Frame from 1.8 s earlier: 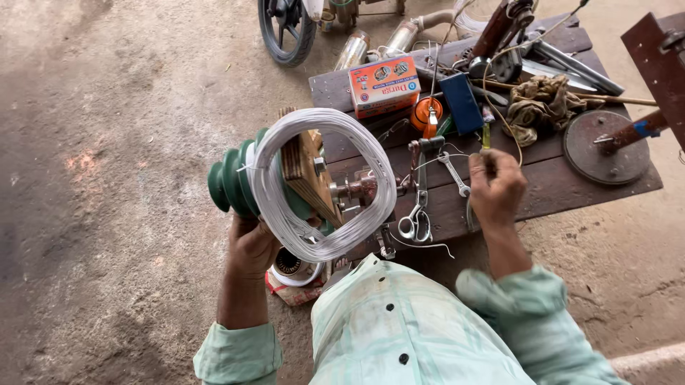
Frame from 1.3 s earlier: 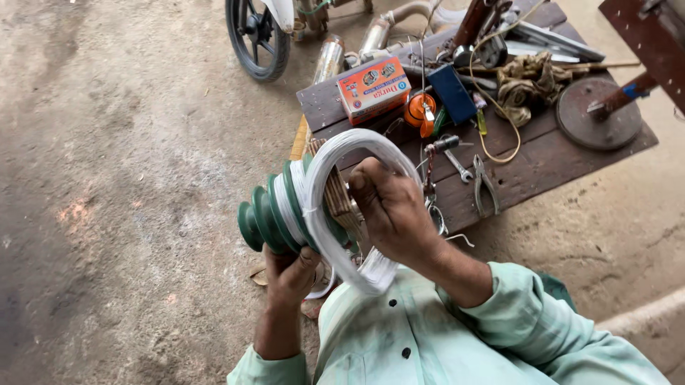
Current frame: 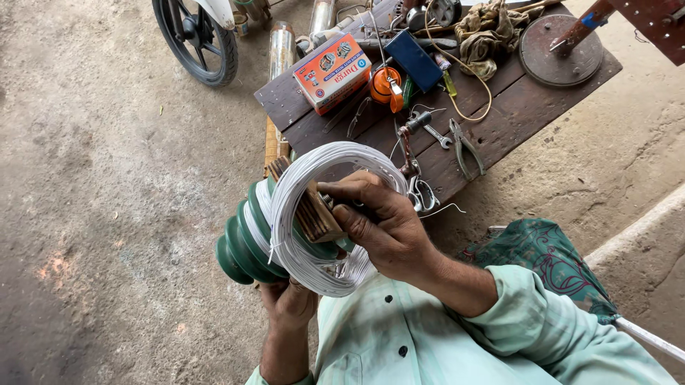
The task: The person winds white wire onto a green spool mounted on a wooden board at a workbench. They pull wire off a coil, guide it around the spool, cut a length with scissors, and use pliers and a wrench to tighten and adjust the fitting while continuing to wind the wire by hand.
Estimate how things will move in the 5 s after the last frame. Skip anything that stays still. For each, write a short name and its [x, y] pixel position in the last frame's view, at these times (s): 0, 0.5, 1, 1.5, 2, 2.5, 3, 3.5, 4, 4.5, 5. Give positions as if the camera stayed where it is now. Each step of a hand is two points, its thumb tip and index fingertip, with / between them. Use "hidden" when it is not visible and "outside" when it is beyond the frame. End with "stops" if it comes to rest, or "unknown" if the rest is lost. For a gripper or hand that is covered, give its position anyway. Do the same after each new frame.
white wire coil bundle: [337, 217] [331, 218] [345, 218] [344, 216] [335, 209] [357, 202] [379, 185] [423, 199] [414, 192] stops
green stepped spool: [252, 241] [233, 246] [252, 241] [252, 239] [246, 236] [264, 228] [288, 217] [297, 212] [269, 209] [273, 199] [274, 213]
wooden board with holes: [308, 205] [302, 202] [310, 201] [311, 201] [317, 207] [319, 185] [332, 181] stops
small metal nut: [326, 199] hidden hidden hidden hidden [426, 170] hidden hidden hidden hidden hidden
left hand: [300, 271]/[290, 242] [268, 281]/[275, 245] [286, 282]/[299, 243] [285, 275]/[295, 242] [279, 267]/[282, 232] [296, 267]/[284, 231] [322, 252]/[316, 235] [326, 244]/[323, 224] [279, 233]/[296, 207] [282, 211]/[299, 198] [275, 218]/[293, 206]
right hand: [342, 215]/[324, 191] [333, 208]/[315, 184] [344, 241]/[339, 205] [459, 161]/[446, 169] [419, 161]/[424, 150] [374, 311]/[374, 261] [375, 282]/[369, 276] [398, 287]/[396, 270] [392, 282]/[390, 268] [378, 277]/[380, 266] [384, 277]/[382, 265]

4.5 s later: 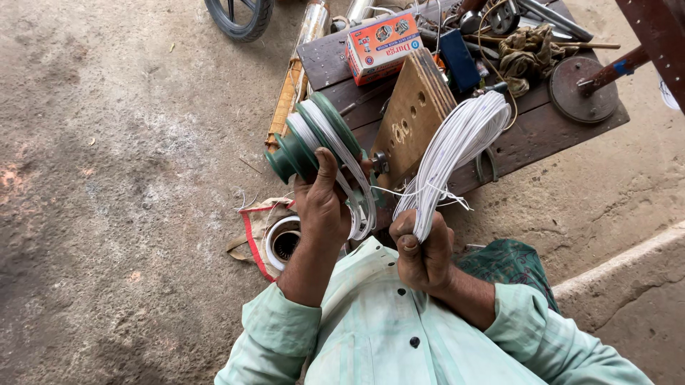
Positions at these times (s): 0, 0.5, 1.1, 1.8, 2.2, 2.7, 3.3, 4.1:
white wire coil bundle: [455, 160] [457, 159] [456, 159] [513, 161] [493, 168] [448, 159] [502, 165] [407, 190]
green stepped spool: [312, 141] [307, 157] [297, 177] [334, 163] [288, 155] [285, 158] [326, 152] [338, 148]
wooden board with holes: [412, 118] [412, 118] [412, 118] [412, 118] [412, 118] [412, 118] [412, 118] [415, 81]
left hand: [320, 154]/[336, 149] [309, 161]/[325, 156] [324, 187]/[332, 181] [358, 200]/[367, 187] [308, 190]/[318, 174] [300, 178]/[313, 168] [346, 190]/[354, 173] [375, 253]/[374, 173]
right hand: [405, 237]/[406, 229] [409, 238]/[408, 228] [411, 237]/[409, 227] [455, 250]/[442, 230] [436, 254]/[430, 236] [411, 249]/[413, 238] [449, 250]/[440, 236] [385, 281]/[398, 262]

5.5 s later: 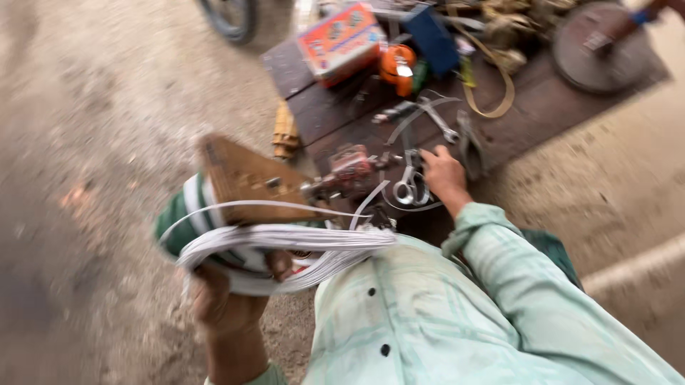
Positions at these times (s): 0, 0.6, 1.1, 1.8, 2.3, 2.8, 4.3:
white wire coil bundle: [284, 257] [303, 239] [306, 240] [284, 255] [301, 249] [311, 239] [316, 235]
green stepped spool: [190, 217] [219, 212] [226, 212] [181, 234] [215, 222] [235, 213] [243, 210]
wooden board with holes: [255, 184] [269, 177] [270, 176] [247, 196] [269, 188] [276, 176] [283, 172]
small metal nut: hidden [432, 152] [432, 152] [432, 152] [406, 150] [370, 149] [314, 175]
left hand: [200, 281]/[242, 232] [233, 267]/[274, 219] [251, 268]/[276, 227] [221, 290]/[254, 244] [253, 277]/[267, 239] [269, 274]/[282, 238] [275, 269]/[274, 215]
right hand: [423, 161]/[418, 147] [425, 128]/[426, 113] [310, 176]/[302, 161] [453, 116]/[458, 108] [459, 106]/[464, 100] [371, 150]/[373, 134] [314, 193]/[311, 165]

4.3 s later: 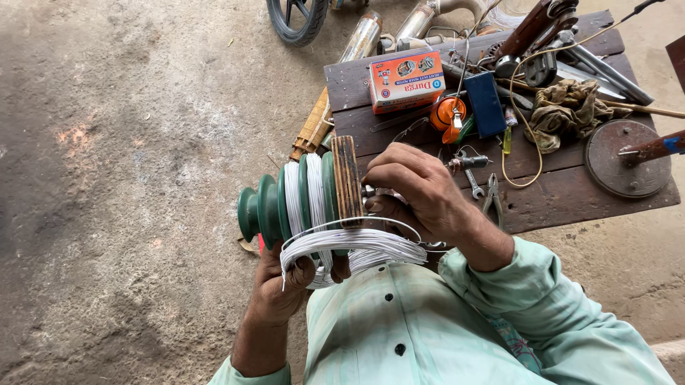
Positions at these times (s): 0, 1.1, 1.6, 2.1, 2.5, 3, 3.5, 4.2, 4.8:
white wire coil bundle: [351, 248] [353, 246] [359, 237] [369, 229] [395, 233] [388, 255] [388, 235] [344, 348] outside
green stepped spool: [289, 203] [290, 202] [294, 199] [299, 194] [320, 190] [352, 189] [345, 195] [291, 218] [291, 218]
wooden board with holes: [347, 180] [347, 181] [349, 178] [352, 176] [363, 175] [359, 191] stops
left hand: [304, 269]/[314, 217] [305, 267]/[315, 219] [316, 253]/[334, 238] [336, 256]/[343, 239] [360, 273]/[364, 235] [331, 197]/[337, 153] [323, 158]/[327, 154] [270, 298]/[244, 278] [440, 347]/[440, 298]
right hand: [371, 209]/[374, 182] [366, 207]/[368, 177] [405, 168]/[402, 176] [334, 310]/[334, 262] [341, 288]/[340, 270] [326, 286]/[321, 274] [322, 276]/[324, 266] [336, 371]/[329, 351] outside

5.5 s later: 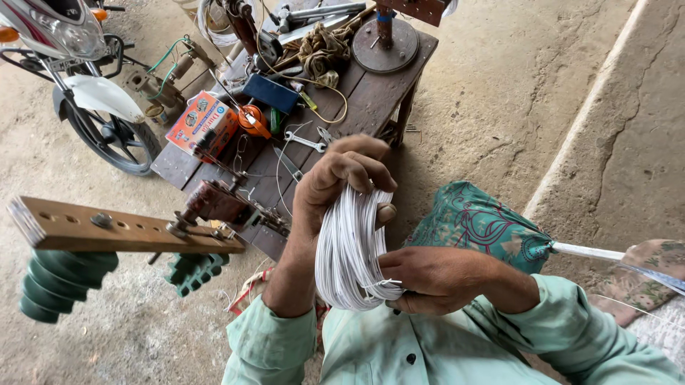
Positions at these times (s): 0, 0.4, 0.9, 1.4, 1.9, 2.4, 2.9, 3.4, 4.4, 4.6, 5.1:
white wire coil bundle: [353, 246] [323, 218] [355, 196] [489, 143] [518, 38] outside outside [364, 8] outside hidden hidden
left hand: [399, 210]/[368, 193] [373, 172]/[362, 165] [395, 137]/[402, 106] [459, 120]/[484, 97] [495, 32]/[498, 6] outside outside outside [497, 25]/[469, 12] [470, 81]/[444, 63] [412, 207]/[385, 197]
right hand: [396, 306]/[385, 296] [376, 203]/[387, 145] [372, 165]/[375, 138] [442, 121]/[432, 116] [531, 92]/[508, 66] outside outside [384, 32]/[380, 27] outside outside [329, 120]/[318, 113]

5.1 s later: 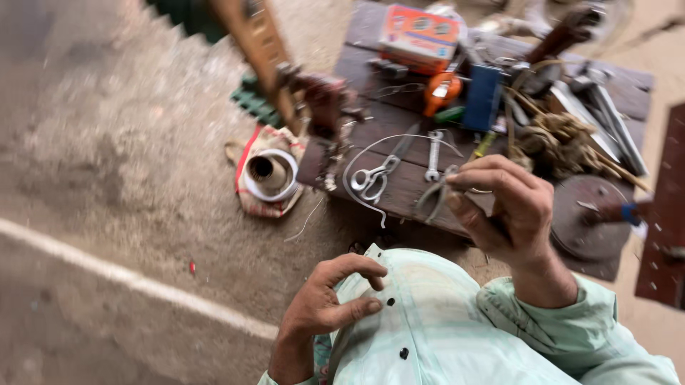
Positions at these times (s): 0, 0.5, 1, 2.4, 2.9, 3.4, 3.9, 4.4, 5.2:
green stepped spool: [187, 15] [187, 15] [187, 15] [187, 15] [187, 15] [187, 15] [187, 15] [187, 15] [236, 7]
wooden board with holes: [260, 56] [260, 56] [278, 32] hidden hidden [271, 3] [271, 3] [271, 3] [290, 19]
loose white wire strand: [307, 219] [307, 219] [307, 219] [320, 223] [273, 179] [212, 144] [178, 90] [214, 72] [182, 192]
left hand: [377, 308]/[382, 274] [304, 287]/[299, 270] [230, 244]/[233, 227] [228, 273]/[214, 259] [248, 267]/[239, 258] [212, 173]/[217, 157] [142, 78]/[161, 96] [224, 0]/[235, 33] [302, 55]/[353, 72]
right hand: [452, 196]/[456, 181] [398, 138]/[393, 133] [298, 51]/[325, 17] [293, 266]/[297, 251] [282, 201]/[283, 196] [201, 170]/[196, 157] [184, 124]/[194, 119] [184, 105]/[211, 115] [290, 126]/[331, 150]

